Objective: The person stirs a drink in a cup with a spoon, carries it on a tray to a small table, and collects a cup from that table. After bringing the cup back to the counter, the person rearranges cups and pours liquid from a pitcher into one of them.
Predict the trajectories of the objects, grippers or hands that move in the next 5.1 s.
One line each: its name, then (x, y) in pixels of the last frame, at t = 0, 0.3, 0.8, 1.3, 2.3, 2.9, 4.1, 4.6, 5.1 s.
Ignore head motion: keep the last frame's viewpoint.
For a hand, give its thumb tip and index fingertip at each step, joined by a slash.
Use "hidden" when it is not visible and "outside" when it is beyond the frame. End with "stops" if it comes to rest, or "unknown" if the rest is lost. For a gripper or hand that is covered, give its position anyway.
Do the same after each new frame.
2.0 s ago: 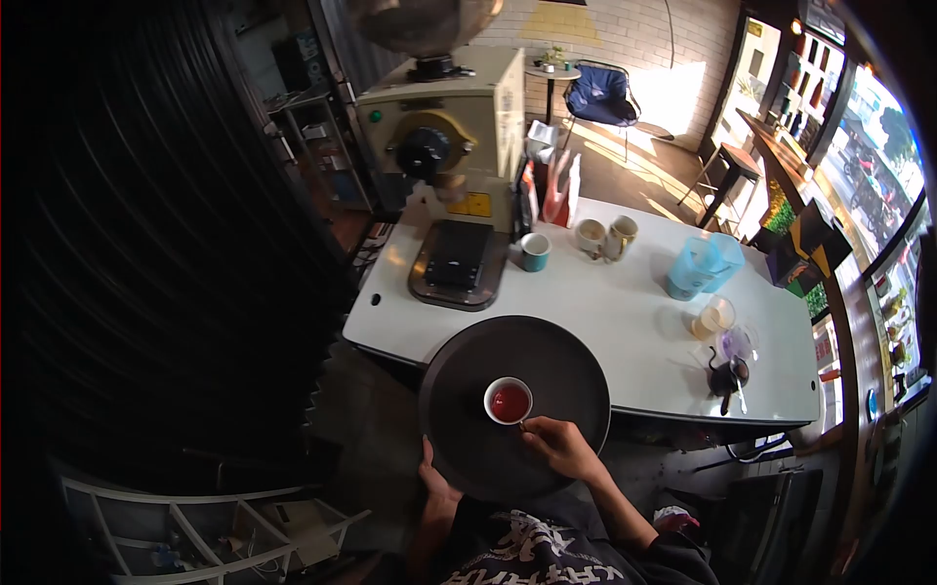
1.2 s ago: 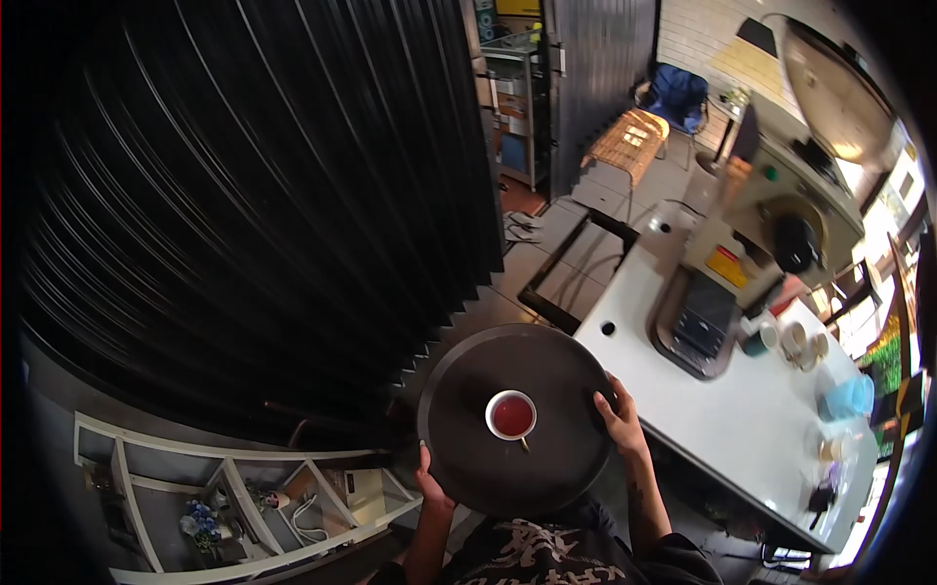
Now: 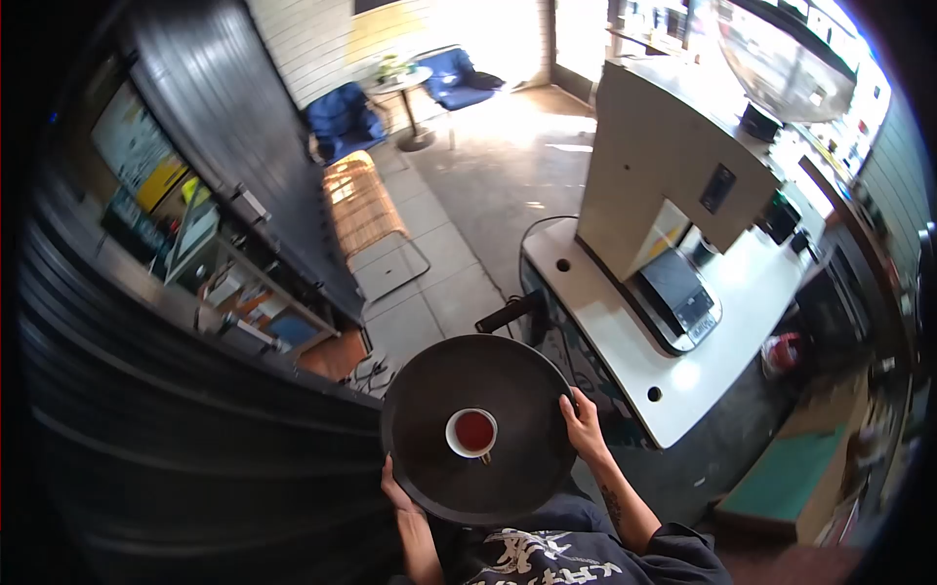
round dark serving tray: (479, 430) (479, 371) (481, 285) (475, 230) (461, 119) (444, 85) (469, 45) (474, 39) (465, 38)
white mug with gold handle: (471, 433) (467, 372) (471, 283) (471, 230) (462, 118) (445, 85) (470, 44) (476, 38) (467, 37)
left hand: (384, 457)/(403, 440) (385, 376)/(407, 363) (397, 276)/(415, 272) (411, 213)/(427, 216) (415, 127)/(425, 129) (410, 90)/(417, 94) (444, 46)/(449, 49) (450, 39)/(454, 44) (441, 39)/(441, 48)
right hand: (562, 395)/(555, 392) (558, 359)/(554, 367) (554, 289)/(555, 286) (535, 241)/(539, 244) (506, 107)/(503, 114) (481, 77)/(480, 82) (497, 41)/(495, 44) (500, 34)/(499, 38) (489, 31)/(489, 35)

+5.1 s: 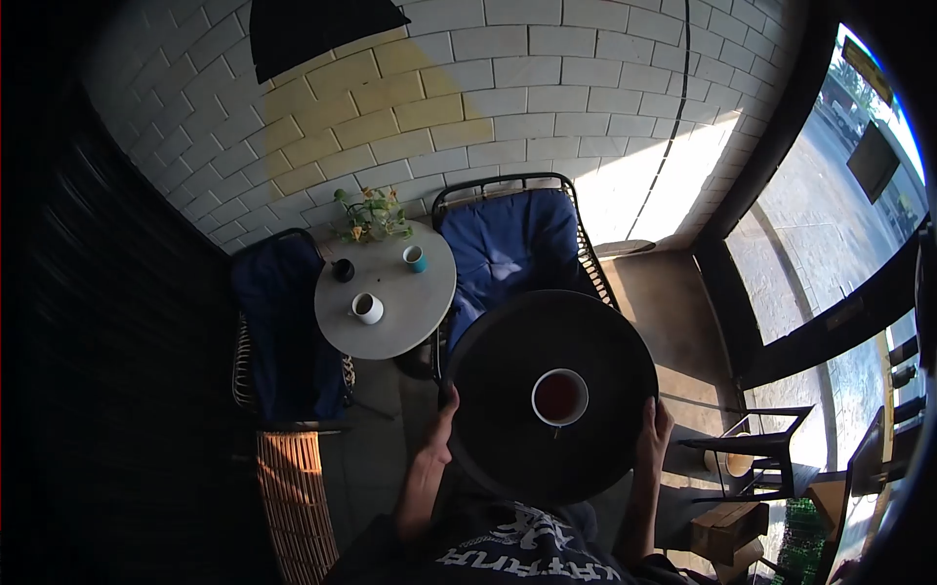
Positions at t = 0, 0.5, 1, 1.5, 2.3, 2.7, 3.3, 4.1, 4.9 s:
round dark serving tray: (552, 396) (526, 368) (524, 358) (532, 360) (527, 367) (532, 370) (547, 379) (675, 495) outside
white mug with gold handle: (559, 398) (530, 373) (529, 367) (541, 366) (535, 371) (541, 375) (550, 384) (671, 488) outside
left hand: (451, 387)/(455, 376) (434, 399)/(436, 401) (417, 400)/(438, 382) (456, 390)/(453, 389) (444, 394)/(442, 401) (449, 379)/(446, 396) (458, 375)/(459, 380) (637, 434)/(634, 425) (733, 558)/(716, 560)
right hand: (650, 398)/(641, 408) (616, 349)/(621, 340) (613, 341)/(617, 340) (625, 340)/(622, 337) (618, 353)/(625, 346) (623, 369)/(634, 362) (638, 392)/(632, 388) (699, 559)/(698, 548) outside

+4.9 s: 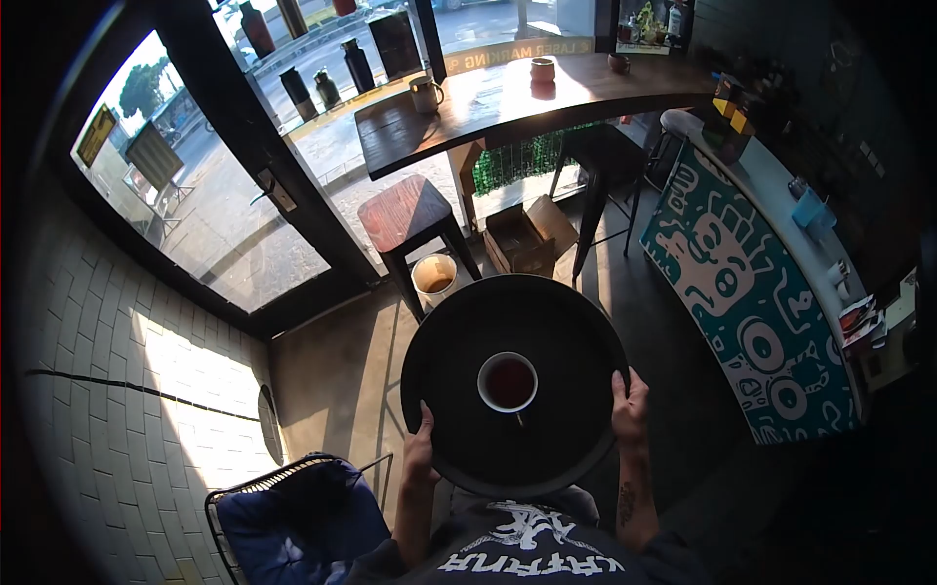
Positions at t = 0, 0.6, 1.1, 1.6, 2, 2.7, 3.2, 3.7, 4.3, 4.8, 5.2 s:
round dark serving tray: (514, 385) (541, 261) (530, 168) (528, 129) (525, 117) (512, 108) (510, 107) (513, 106) (537, 119) (521, 209) (482, 416)
white mug with gold handle: (507, 382) (541, 255) (530, 161) (526, 120) (534, 108) (526, 100) (523, 100) (522, 101) (536, 115) (515, 197) (463, 408)
left hand: (422, 403)/(444, 403) (459, 270)/(469, 277) (466, 186)/(468, 189) (484, 146)/(483, 153) (492, 124)/(491, 138) (476, 118)/(468, 132) (472, 114)/(466, 130) (471, 118)/(470, 128) (495, 139)/(492, 148) (498, 260)/(500, 268) (504, 503)/(507, 505)
right hand: (618, 369)/(611, 363) (628, 253)/(622, 264) (603, 157)/(597, 164) (582, 112)/(578, 117) (576, 101)/(578, 109) (570, 98)/(583, 101) (568, 100)/(582, 103) (565, 96)/(577, 102) (580, 97)/(587, 103) (545, 152)/(556, 153) (453, 315)/(466, 308)

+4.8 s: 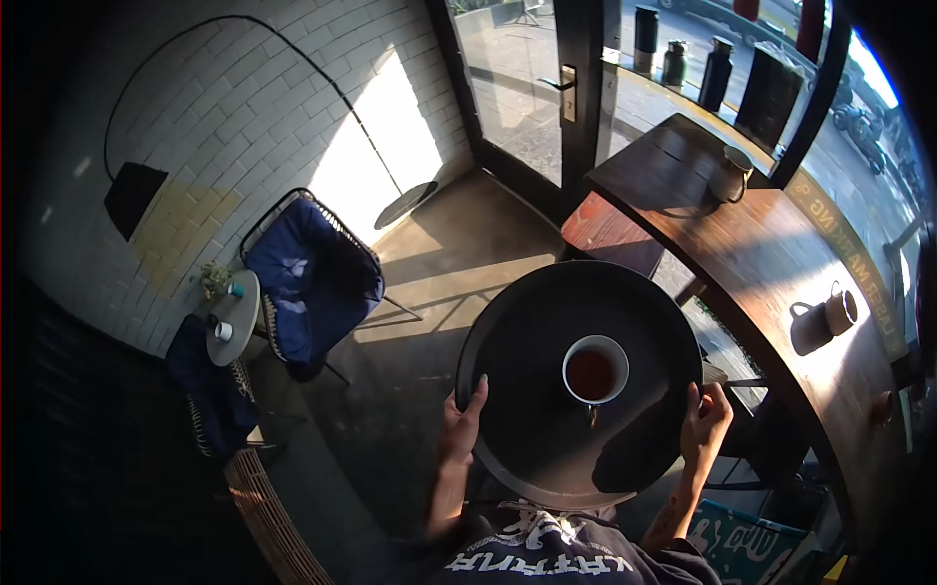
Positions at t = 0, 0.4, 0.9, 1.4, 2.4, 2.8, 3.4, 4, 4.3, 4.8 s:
round dark serving tray: (578, 383) (358, 396) (268, 365) (228, 360) (200, 349) (205, 354) (204, 348) (213, 329) (216, 349) (207, 370)
white mug with gold handle: (594, 370) (360, 379) (265, 364) (227, 363) (197, 358) (199, 364) (200, 356) (188, 314) (189, 289) (229, 285)
small teal cup with white interior: (236, 290) (236, 290) (236, 290) (236, 290) (239, 289) (227, 293) (222, 305) stops
left hand: (483, 378)/(488, 380) (296, 423)/(312, 427) (250, 417)/(268, 419) (218, 401)/(231, 408) (182, 373)/(190, 376) (186, 375)/(194, 380) (185, 368)/(193, 374) (194, 351)/(202, 356) (196, 371)/(206, 374) (188, 388)/(199, 398)
right hand: (695, 385)/(698, 401) (438, 346)/(450, 356) (284, 303)/(292, 305) (238, 311)/(242, 311) (242, 298)/(246, 282) (228, 301)/(232, 290) (226, 314)/(226, 299) (188, 321)/(188, 305) (189, 295)/(190, 280) (228, 292)/(230, 278)

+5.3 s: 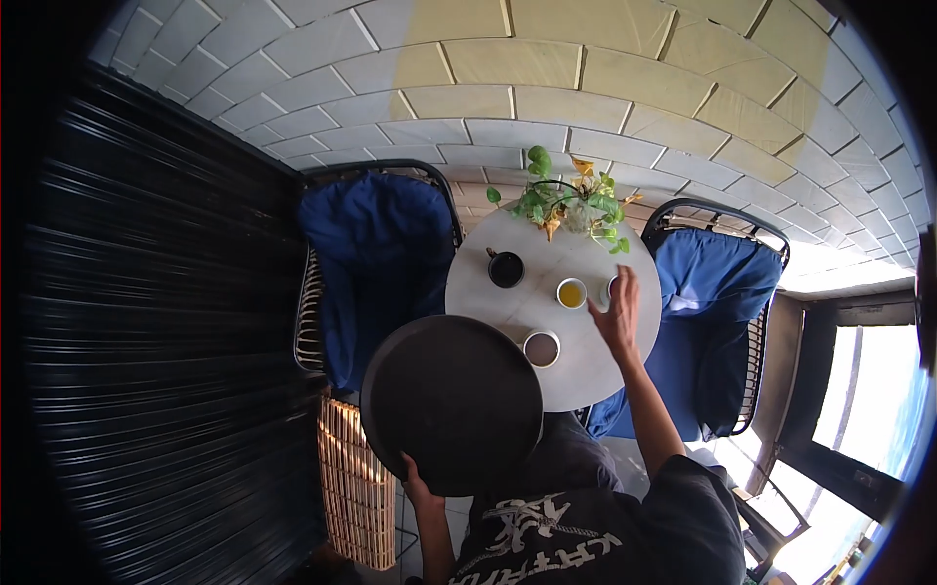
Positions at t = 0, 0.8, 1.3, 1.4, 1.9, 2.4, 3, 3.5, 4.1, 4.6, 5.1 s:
round dark serving tray: (451, 405) (526, 395) (659, 542) (671, 575) outside (760, 538) (708, 546) (705, 545) (727, 534) outside outside
small teal cup with white interior: (571, 294) (635, 436) outside outside outside outside hidden hidden (734, 557) outside outside
left hand: (405, 453)/(412, 447) (450, 391)/(449, 388) (650, 519)/(640, 501) (671, 560)/(669, 543) (721, 584)/(714, 575) (774, 524)/(768, 516) (711, 544)/(699, 539) (706, 543)/(695, 539) (730, 526)/(718, 522) outside/(752, 583) outside
right hand: (589, 301)/(620, 263) (613, 442)/(656, 404) outside outside outside outside (742, 531)/(740, 537) (749, 527)/(745, 530) (738, 552)/(734, 555) outside outside

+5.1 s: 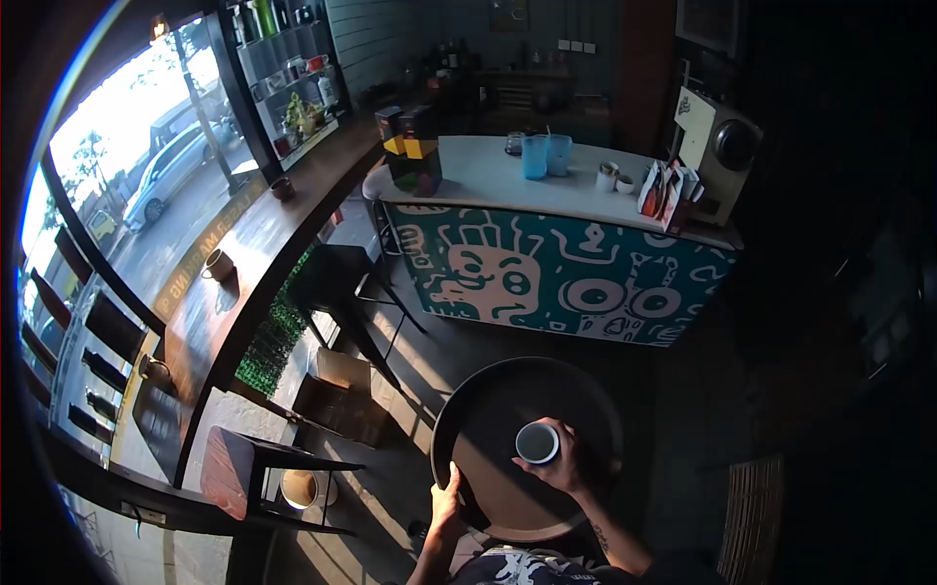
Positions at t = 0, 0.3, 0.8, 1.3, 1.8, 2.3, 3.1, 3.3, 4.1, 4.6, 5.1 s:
round dark serving tray: (527, 449) (616, 412) (729, 318) (776, 300) (790, 255) (775, 212) (708, 156) (692, 150) (626, 126) (590, 121) (579, 121)
small teal cup with white interior: (537, 443) (622, 411) (732, 320) (777, 303) (792, 257) (779, 215) (712, 156) (694, 150) (624, 124) (589, 119) (579, 120)
left hand: (452, 463)/(463, 469) (549, 415)/(550, 416) (689, 293)/(686, 303) (754, 272)/(744, 278) (766, 243)/(764, 249) (756, 201)/(758, 208) (703, 160)/(703, 166) (690, 155)/(691, 160) (625, 125)/(626, 134) (587, 118)/(588, 125) (565, 119)/(568, 130)
right hand: (516, 458)/(537, 427) (641, 433)/(677, 379) (775, 346)/(773, 348) (806, 333)/(803, 341) (817, 267)/(816, 272) (799, 221)/(799, 227) (716, 147)/(719, 152) (696, 141)/(699, 144) (629, 120)/(626, 120) (597, 119)/(594, 118) (595, 119)/(593, 118)

